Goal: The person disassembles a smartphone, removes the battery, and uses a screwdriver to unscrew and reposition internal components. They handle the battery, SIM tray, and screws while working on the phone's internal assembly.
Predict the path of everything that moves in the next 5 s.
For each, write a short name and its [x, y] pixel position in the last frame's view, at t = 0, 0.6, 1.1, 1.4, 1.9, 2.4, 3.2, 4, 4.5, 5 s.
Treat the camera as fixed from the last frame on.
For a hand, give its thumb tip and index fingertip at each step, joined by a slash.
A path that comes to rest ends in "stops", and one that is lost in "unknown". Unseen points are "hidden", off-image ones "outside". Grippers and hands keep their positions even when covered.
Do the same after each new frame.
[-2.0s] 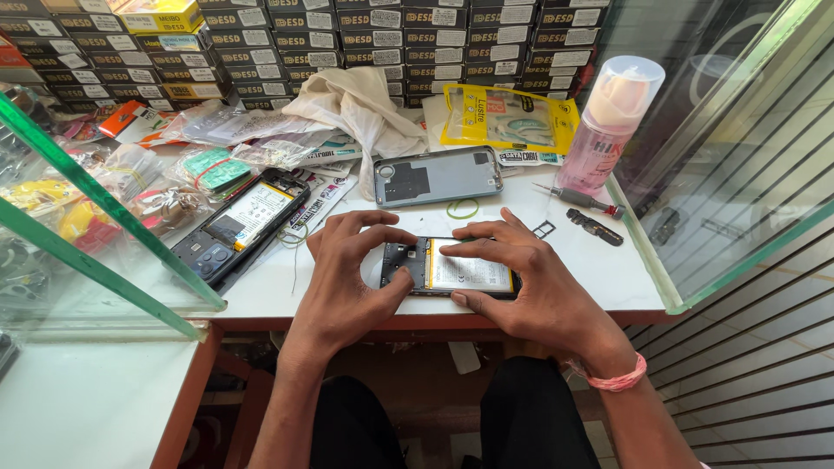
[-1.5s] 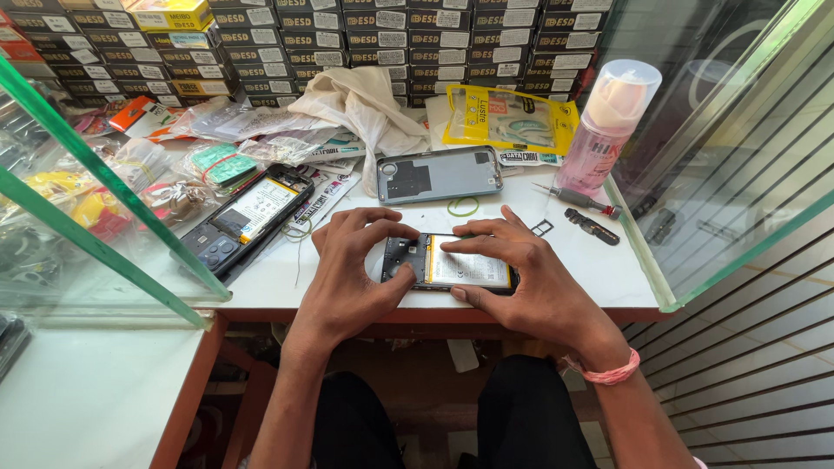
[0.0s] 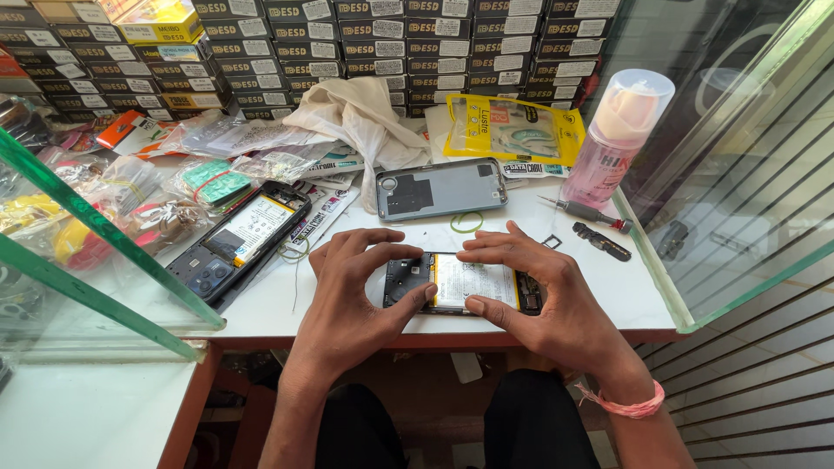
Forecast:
narrow black speaker module: [601, 241] [601, 241] [587, 246] [590, 252] [587, 256] [568, 292] [579, 297] [557, 271] [541, 277] [532, 282]
left hand: [432, 295]/[418, 257] [404, 264]/[408, 248] [402, 262]/[404, 246] [405, 264]/[405, 247] [406, 265]/[404, 248] [400, 259]/[403, 246] stops
right hand: [466, 307]/[462, 259] [607, 215]/[601, 194] [597, 256]/[601, 252] [594, 265]/[604, 262] [592, 267]/[604, 260] [586, 345]/[585, 289] [577, 313]/[585, 282] [555, 292]/[571, 235] [553, 270]/[547, 247] [541, 272]/[536, 253]

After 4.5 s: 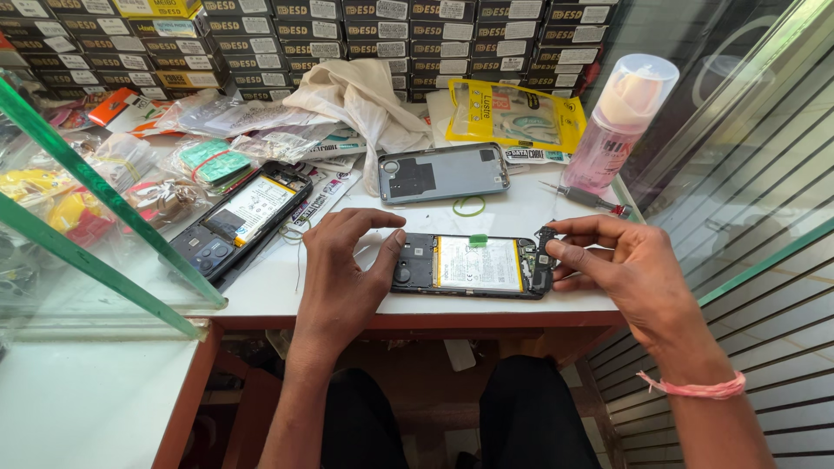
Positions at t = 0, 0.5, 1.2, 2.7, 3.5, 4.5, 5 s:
narrow black speaker module: [542, 258] [533, 263] [532, 267] stops
left hand: [401, 238]/[402, 227] [401, 238]/[402, 228] [454, 307]/[431, 237] [452, 304]/[429, 239] [452, 304]/[431, 239] [449, 305]/[429, 247] [451, 306]/[431, 251]
right hand: [555, 251]/[549, 229] [543, 252]/[538, 234] [536, 256]/[533, 238] [533, 262]/[528, 232] [533, 277]/[522, 244] [529, 286]/[527, 265] [532, 284]/[528, 256]

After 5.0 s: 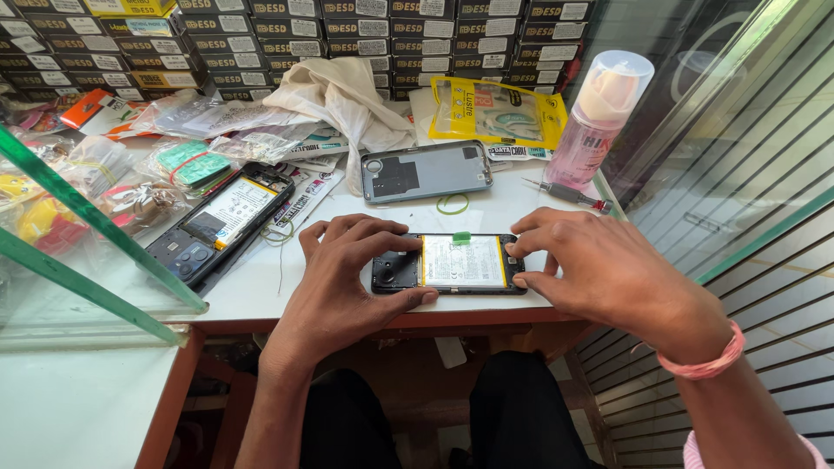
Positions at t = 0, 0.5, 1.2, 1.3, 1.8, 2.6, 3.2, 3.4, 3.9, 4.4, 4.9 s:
opened black smartphone with green battery tab: [448, 263] [450, 263] [442, 255] [439, 252] [432, 242] [456, 236] [454, 237] [455, 236] [456, 238] [455, 239] [437, 227]
narrow black speaker module: [513, 264] [515, 262] [507, 254] [506, 251] [501, 244] [505, 237] [501, 238] [502, 240] [507, 234] stops
black motherboard cover with camera lenses: [395, 267] [393, 267] [384, 260] [379, 257] [373, 236] [370, 221] [366, 218] [365, 220] [368, 216] [367, 215] [371, 243]
left hand: [437, 304]/[416, 250] [437, 304]/[416, 250] [427, 304]/[404, 229] [428, 299]/[409, 216] [426, 250]/[390, 186] [505, 222]/[496, 203] [500, 222]/[493, 207] [500, 223]/[493, 207] [501, 226]/[500, 208] [500, 228]/[501, 207] [465, 229]/[455, 181]
right hand: [517, 280]/[514, 252] [535, 285]/[523, 237] [509, 251]/[507, 223] [507, 250]/[506, 221] [507, 242]/[499, 211] [516, 243]/[508, 220] [510, 247]/[503, 221] [511, 245]/[504, 222] [500, 262]/[496, 233] [497, 260]/[494, 236] [490, 266]/[488, 243]

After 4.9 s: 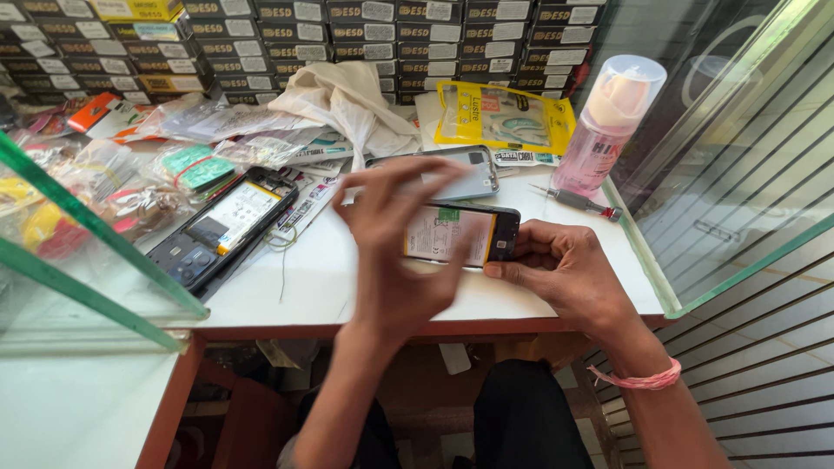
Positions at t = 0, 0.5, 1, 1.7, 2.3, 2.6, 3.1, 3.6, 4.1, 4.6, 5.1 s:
opened black smartphone with green battery tab: [439, 233] [443, 229] [457, 216] [489, 221] [504, 216] [539, 232] [493, 226] [492, 226] [485, 226] [484, 240] [487, 248]
narrow black speaker module: [504, 237] [511, 232] [530, 215] [533, 207] [573, 196] [555, 232] [534, 251] [529, 255] hidden hidden hidden
black motherboard cover with camera lenses: [369, 254] [373, 285] stops
left hand: [467, 236]/[456, 188] [394, 220]/[379, 176] [415, 214]/[402, 166] [516, 214]/[508, 164] [551, 217]/[552, 173] [543, 247]/[542, 218] [510, 261]/[514, 236] [511, 265]/[512, 240] [493, 260]/[503, 242] [451, 258]/[434, 230] [457, 269]/[466, 236]
right hand: [492, 272]/[491, 249] [498, 267]/[497, 242] [520, 249]/[517, 229] [528, 243]/[522, 225] [582, 231]/[581, 200] [560, 246]/[566, 216] [530, 261]/[531, 236] [532, 267]/[534, 237] [517, 270]/[531, 209] [516, 250]/[524, 225] [509, 257]/[512, 231]

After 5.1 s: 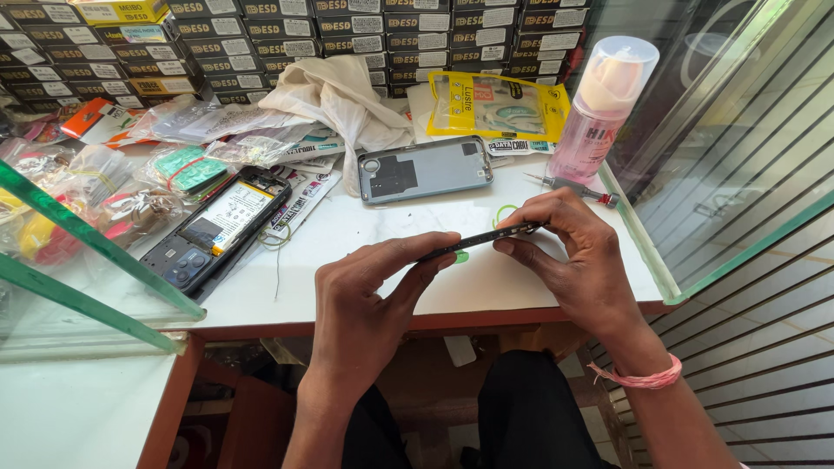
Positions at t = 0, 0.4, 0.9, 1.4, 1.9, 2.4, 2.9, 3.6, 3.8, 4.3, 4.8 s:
opened black smartphone with green battery tab: [476, 241] [479, 242] [487, 245] [492, 234] [504, 206] [486, 211] [486, 229] [478, 243] stops
narrow black speaker module: hidden hidden hidden hidden hidden [534, 257] [563, 238] stops
black motherboard cover with camera lenses: [349, 280] [349, 280] [349, 280] [349, 280] [349, 280] [349, 280] [354, 285] [361, 267] [374, 239] [412, 237] [420, 236]
left hand: [445, 263]/[453, 229] [457, 263]/[456, 232] [454, 258]/[463, 231] [461, 255]/[473, 233] [485, 240]/[466, 219] [421, 236]/[395, 204] [374, 290]/[329, 257] [362, 249]/[349, 230] [363, 227]/[350, 202] [398, 221]/[393, 195] [403, 220]/[403, 203]
right hand: [500, 249]/[502, 223] [486, 260]/[489, 228] [491, 260]/[490, 235] [492, 255]/[504, 206] [505, 265]/[501, 221] [530, 237]/[527, 216] [516, 238]/[515, 216] [508, 239]/[507, 220] [512, 235]/[510, 219] [515, 234]/[508, 218] [518, 232]/[511, 217]

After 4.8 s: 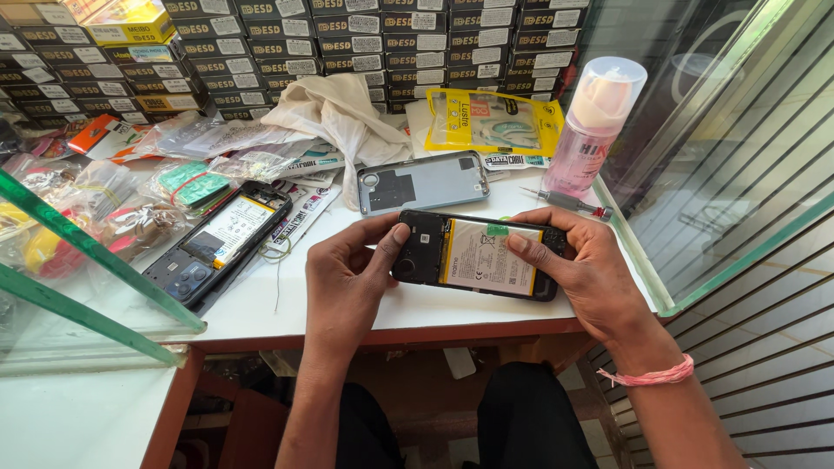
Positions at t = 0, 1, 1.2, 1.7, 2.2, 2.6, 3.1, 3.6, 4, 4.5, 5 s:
opened black smartphone with green battery tab: [477, 255] [453, 255] [455, 252] [454, 253] [455, 252] [455, 252] [456, 250] [454, 252] [454, 251] [474, 234] [455, 276]
black motherboard cover with camera lenses: [418, 248] [408, 251] [406, 251] [404, 251] [407, 250] [407, 250] [406, 249] [405, 252] [412, 242] [433, 215] [404, 277]
left hand: [403, 232]/[402, 215] [392, 232]/[400, 222] [391, 234]/[396, 222] [390, 236]/[393, 221] [392, 242]/[392, 218] [390, 244]/[393, 219] [394, 247]/[392, 222] [394, 251]/[390, 227] [389, 241]/[389, 222] [261, 236]/[286, 246] [383, 241]/[384, 238]
right hand: [513, 243]/[507, 228] [421, 303]/[428, 218] [416, 298]/[411, 234] [417, 300]/[410, 236] [416, 298]/[419, 234] [416, 301]/[415, 231] [423, 300]/[410, 256] [429, 300]/[408, 250] [428, 296]/[412, 239] [443, 268]/[439, 216] [433, 315]/[403, 277]

